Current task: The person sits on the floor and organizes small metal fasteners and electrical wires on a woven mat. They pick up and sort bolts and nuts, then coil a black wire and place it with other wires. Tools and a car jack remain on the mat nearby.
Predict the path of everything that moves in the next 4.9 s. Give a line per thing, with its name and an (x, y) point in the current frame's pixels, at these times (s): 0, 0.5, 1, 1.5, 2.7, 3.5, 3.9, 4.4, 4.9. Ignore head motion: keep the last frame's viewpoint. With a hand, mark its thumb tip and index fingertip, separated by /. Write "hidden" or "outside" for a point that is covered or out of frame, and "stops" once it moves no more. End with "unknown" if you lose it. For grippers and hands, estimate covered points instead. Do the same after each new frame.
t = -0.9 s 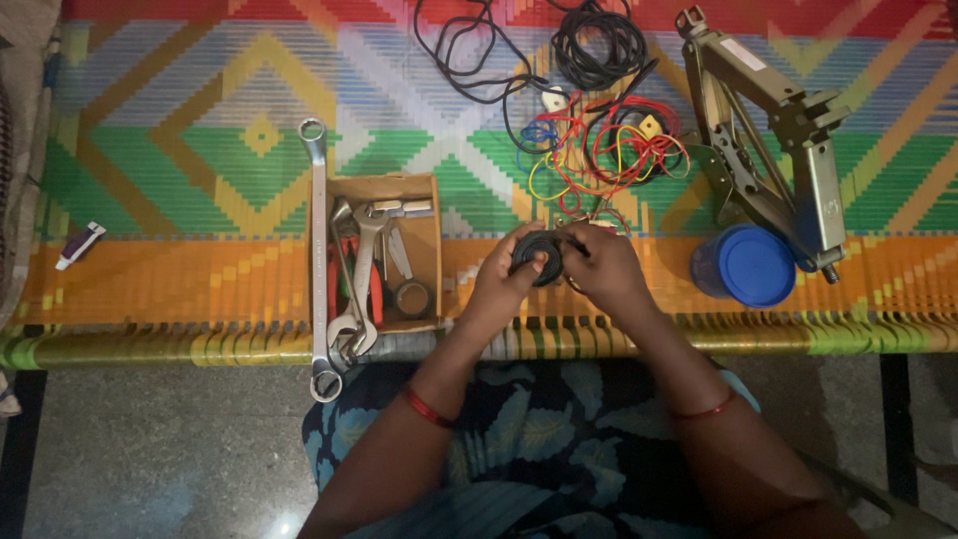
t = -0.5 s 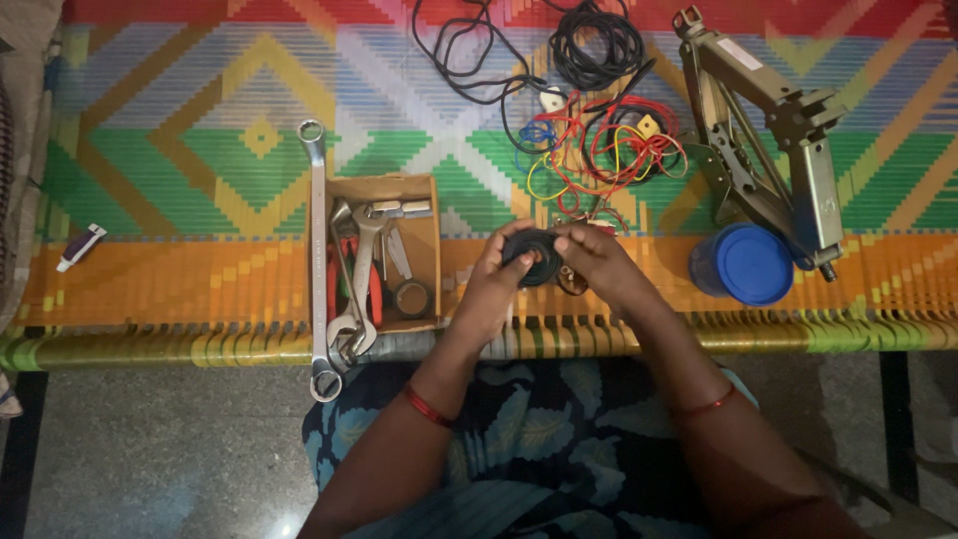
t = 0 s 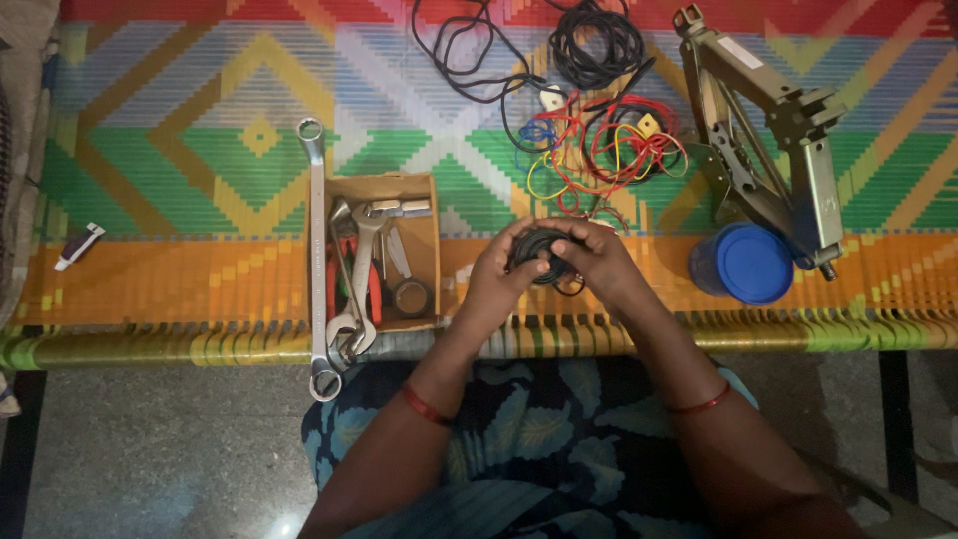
small coiled black cable: (542, 256) (541, 257) (555, 269) (564, 264) (556, 280) (552, 277) (548, 267) (546, 266) (555, 265)
left hand: (545, 263)/(533, 221) (554, 273)/(548, 251) (535, 282)/(551, 264) (545, 276)/(545, 268) (541, 278)/(547, 276) (539, 272)/(547, 273) (537, 267)/(547, 271) (537, 283)/(549, 262) (535, 262)/(545, 267)
right hand: (554, 244)/(540, 225) (551, 254)/(535, 227) (561, 261)/(539, 230) (572, 264)/(544, 220) (562, 272)/(537, 247) (554, 272)/(538, 241) (553, 242)/(536, 232) (549, 262)/(539, 225) (553, 252)/(554, 243)

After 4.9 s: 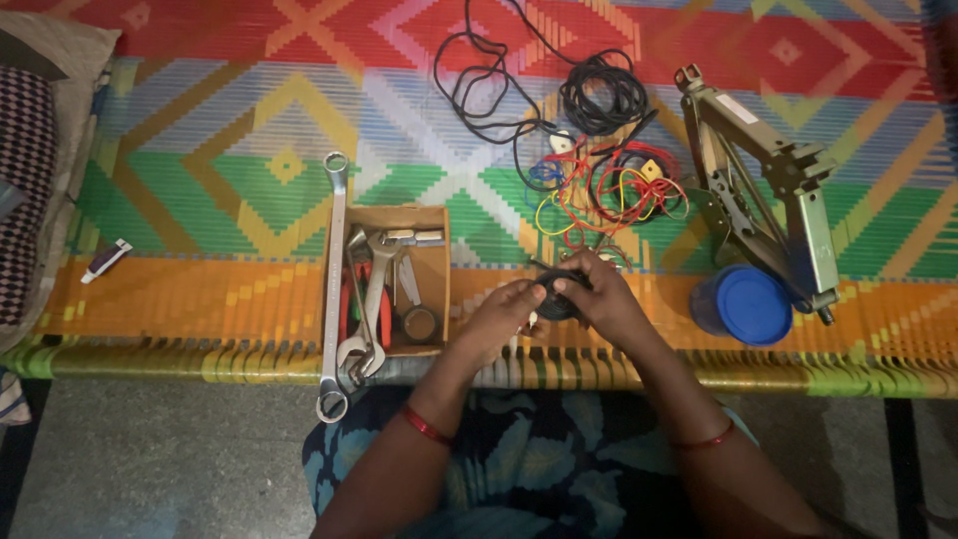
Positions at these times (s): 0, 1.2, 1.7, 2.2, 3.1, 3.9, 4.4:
small coiled black cable: (560, 295) (554, 291) (556, 288) (543, 293) (536, 285) (510, 267) (504, 262)
left hand: (541, 291)/(550, 297) (549, 301)/(553, 294) (554, 303)/(548, 286) (544, 295)/(542, 279) (531, 281)/(535, 251) (501, 259)/(503, 232) (490, 255)/(494, 232)
right hand: (558, 282)/(560, 274) (560, 282)/(545, 262) (567, 273)/(549, 260) (550, 287)/(538, 264) (567, 275)/(547, 258) (588, 265)/(580, 243) (629, 258)/(614, 249)

